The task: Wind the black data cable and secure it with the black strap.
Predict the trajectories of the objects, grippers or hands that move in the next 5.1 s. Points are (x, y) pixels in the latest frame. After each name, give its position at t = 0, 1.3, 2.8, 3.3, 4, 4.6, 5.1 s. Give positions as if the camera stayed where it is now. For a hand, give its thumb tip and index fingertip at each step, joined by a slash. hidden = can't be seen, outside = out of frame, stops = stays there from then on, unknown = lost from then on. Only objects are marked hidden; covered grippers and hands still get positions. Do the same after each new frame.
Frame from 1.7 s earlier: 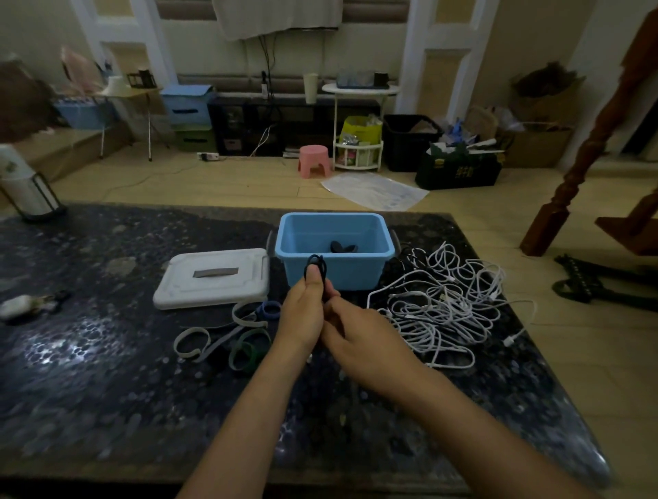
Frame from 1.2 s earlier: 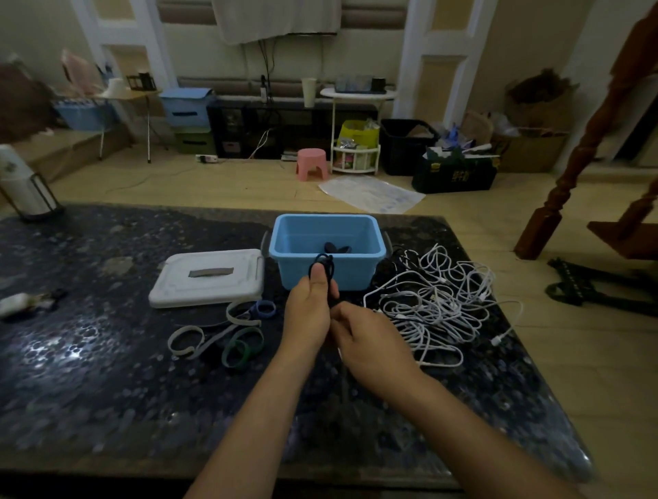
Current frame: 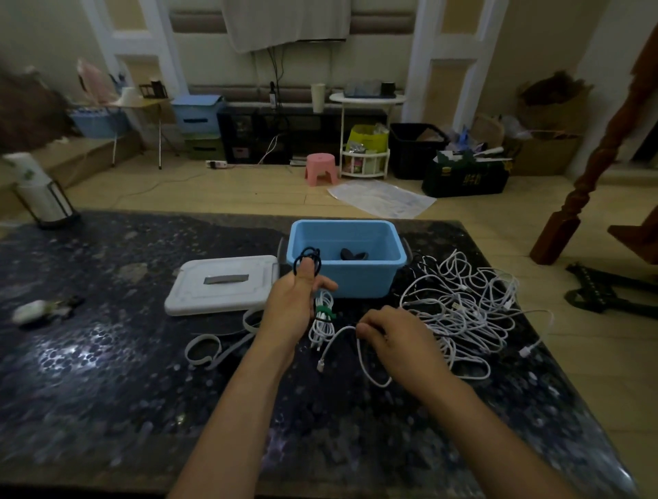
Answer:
black data cable: (308, 263) (338, 288) (269, 270) (326, 293) (308, 279) (327, 295) (333, 308)
left hand: (305, 252)/(333, 290) (342, 283)/(350, 311) (266, 256)/(289, 277) (330, 285)/(338, 328) (310, 274)/(328, 292) (343, 304)/(351, 305) (343, 311)/(347, 321)
right hand: (357, 323)/(356, 329) (359, 291)/(366, 294) (323, 335)/(338, 352) (348, 299)/(357, 304) (345, 287)/(338, 302) (344, 294)/(345, 314) (323, 293)/(343, 311)

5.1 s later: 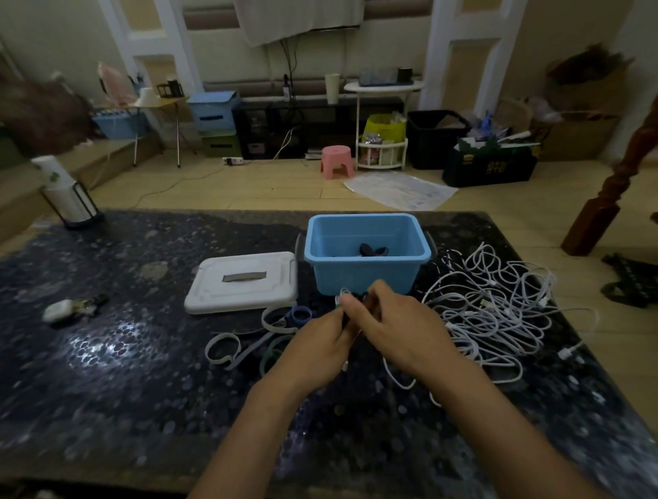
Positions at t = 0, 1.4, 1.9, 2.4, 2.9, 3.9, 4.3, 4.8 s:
black data cable: (355, 309) (332, 354) (288, 295) (205, 306) (204, 312) (218, 311) (220, 302) (203, 306)
left hand: (365, 312)/(370, 321) (345, 319)/(354, 343) (284, 304)/(293, 317) (203, 314)/(207, 335) (205, 319)/(202, 343) (220, 320)/(221, 342) (220, 311)/(224, 330) (204, 315)/(212, 329)
right hand: (344, 294)/(366, 311) (333, 292)/(349, 316) (299, 281)/(293, 290) (274, 348)/(277, 339) (282, 355)/(278, 344) (276, 331)/(282, 337) (289, 315)/(294, 322) (286, 333)/(291, 331)

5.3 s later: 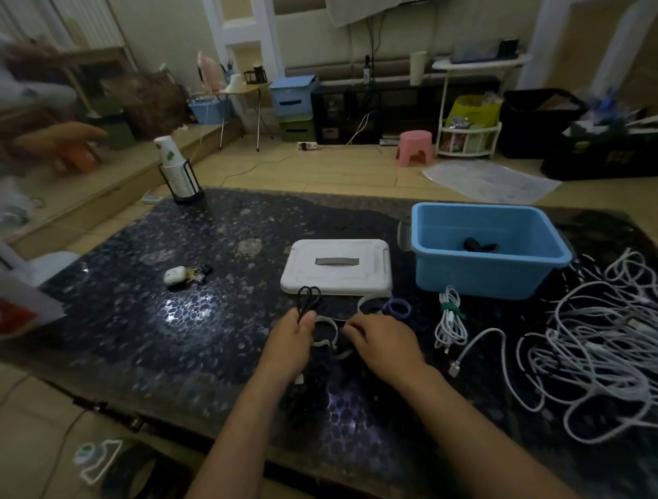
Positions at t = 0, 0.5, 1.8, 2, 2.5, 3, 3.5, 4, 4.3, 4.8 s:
black data cable: (307, 301) (312, 309) (340, 313) (344, 318) (334, 326) (329, 284) (352, 286) (356, 318) (356, 313) (355, 306)
black strap: hidden (343, 344) (377, 336) (381, 338) (430, 314) (470, 303) (402, 357) (396, 330) (390, 324) (388, 317)
gray strap: (343, 355) (343, 355) (343, 355) (343, 355) (343, 355) (343, 355) (343, 355) (379, 351) (365, 365) (395, 374)
white strap: (367, 300) (367, 300) (367, 300) (367, 300) (367, 300) (367, 300) (367, 300) (382, 326) (380, 320) (376, 316)
left hand: (309, 309)/(312, 327) (317, 313)/(317, 335) (358, 323)/(354, 328) (373, 348)/(364, 331) (352, 340)/(345, 329) (339, 293)/(340, 308) (362, 293)/(363, 306) (370, 332)/(370, 319) (372, 327)/(367, 326) (369, 323)/(368, 326)
right hand: (345, 323)/(347, 329) (351, 344)/(346, 335) (380, 328)/(381, 340) (384, 327)/(388, 343) (422, 316)/(419, 319) (455, 322)/(453, 315) (401, 371)/(406, 361) (396, 325)/(394, 323) (374, 326)/(388, 315) (375, 320)/(380, 317)

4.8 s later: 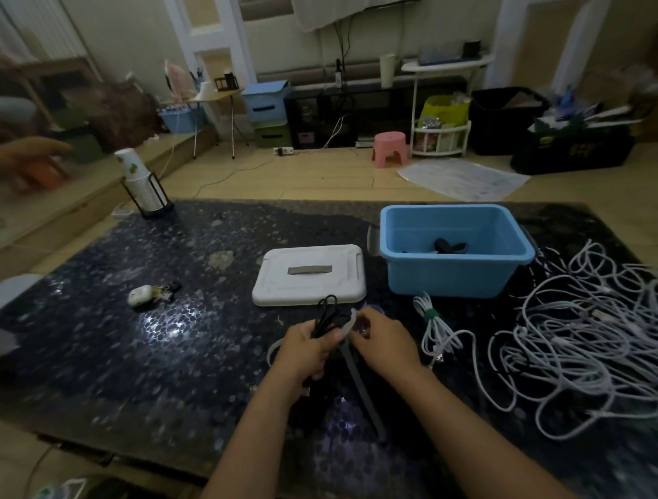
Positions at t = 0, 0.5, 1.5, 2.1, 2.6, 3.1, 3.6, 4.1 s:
black data cable: (326, 316) (308, 310) (471, 287) (466, 283) (476, 297) (504, 336) (508, 348) (508, 352)
black strap: (361, 325) (379, 299) (469, 302) (461, 302) (467, 314) (494, 326) (494, 336) (495, 334)
gray strap: (362, 389) (348, 380) hidden hidden hidden hidden hidden (360, 391)
white strap: (347, 325) (333, 325) (337, 358) stops
left hand: (341, 333)/(340, 336) (323, 319)/(322, 318) (483, 311)/(494, 317) (461, 277)/(464, 294) (457, 285)/(468, 311) (494, 324)/(494, 339) (505, 331)/(491, 343) (501, 341)/(484, 335)
right hand: (347, 329)/(353, 325) (389, 303)/(378, 295) (492, 301)/(479, 302) (476, 312)/(474, 312) (479, 326)/(469, 326) (511, 308)/(476, 317) (497, 319)/(488, 322) (495, 328)/(502, 319)

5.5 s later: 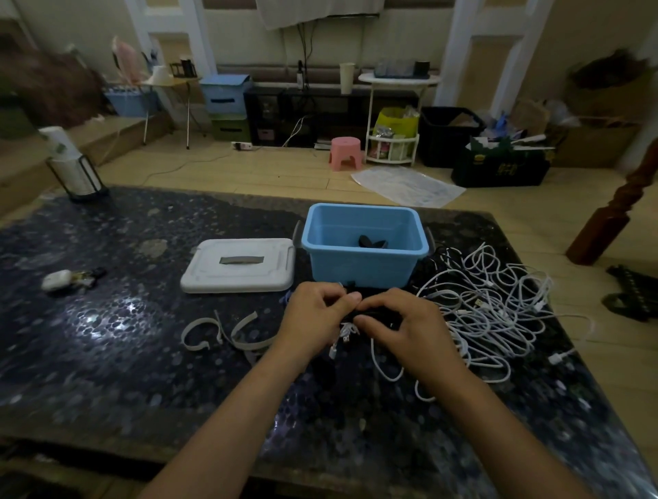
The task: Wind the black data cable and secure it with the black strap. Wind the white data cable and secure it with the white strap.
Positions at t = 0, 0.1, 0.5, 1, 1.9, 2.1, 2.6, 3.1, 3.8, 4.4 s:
black data cable: (362, 312) (364, 310) (372, 310) (370, 304) (353, 307) (351, 322) (361, 298) (320, 293) (323, 301) hidden
black strap: (353, 293) (356, 292) (364, 299) (360, 297) (352, 304) (353, 319) (355, 295) (321, 293) hidden hidden
white data cable: (385, 374) (385, 374) (385, 374) (385, 374) (385, 374) (385, 374) (385, 374) (385, 374) (373, 360) (337, 311)
left hand: (356, 293)/(347, 316) (359, 292)/(353, 308) (365, 304)/(360, 313) (356, 301)/(356, 303) (346, 308)/(353, 299) (356, 332)/(357, 313) (340, 311)/(330, 307) (326, 287)/(316, 294) (328, 308)/(327, 297) (333, 321)/(335, 340)
right hand: (356, 320)/(356, 305) (356, 319)/(357, 305) (361, 317)/(364, 309) (363, 315)/(368, 296) (354, 309)/(357, 310) (354, 319)/(355, 323) (371, 296)/(373, 287) (364, 331)/(370, 292) (361, 326)/(365, 308) (344, 308)/(353, 306)

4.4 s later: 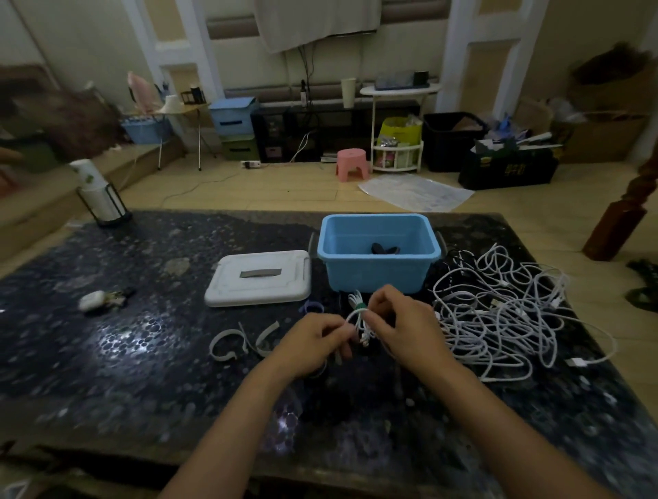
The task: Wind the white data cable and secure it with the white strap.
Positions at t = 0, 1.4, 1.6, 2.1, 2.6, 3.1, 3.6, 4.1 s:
white data cable: (356, 315) (340, 315) (351, 319) (363, 297) (346, 278) (339, 286) (332, 305) (349, 327)
left hand: (352, 325)/(355, 344) (295, 251)/(293, 274) (317, 269)/(328, 290) (353, 302)/(356, 335) (332, 287)/(330, 315) (352, 284)/(348, 308) (323, 261)/(336, 282) (330, 266)/(320, 288)
right hand: (362, 312)/(371, 309) (400, 315)/(410, 330) (392, 299)/(395, 313) (388, 283)/(393, 299) (392, 280)/(386, 295) (343, 318)/(344, 325) (344, 337)/(348, 352) (399, 310)/(410, 327)

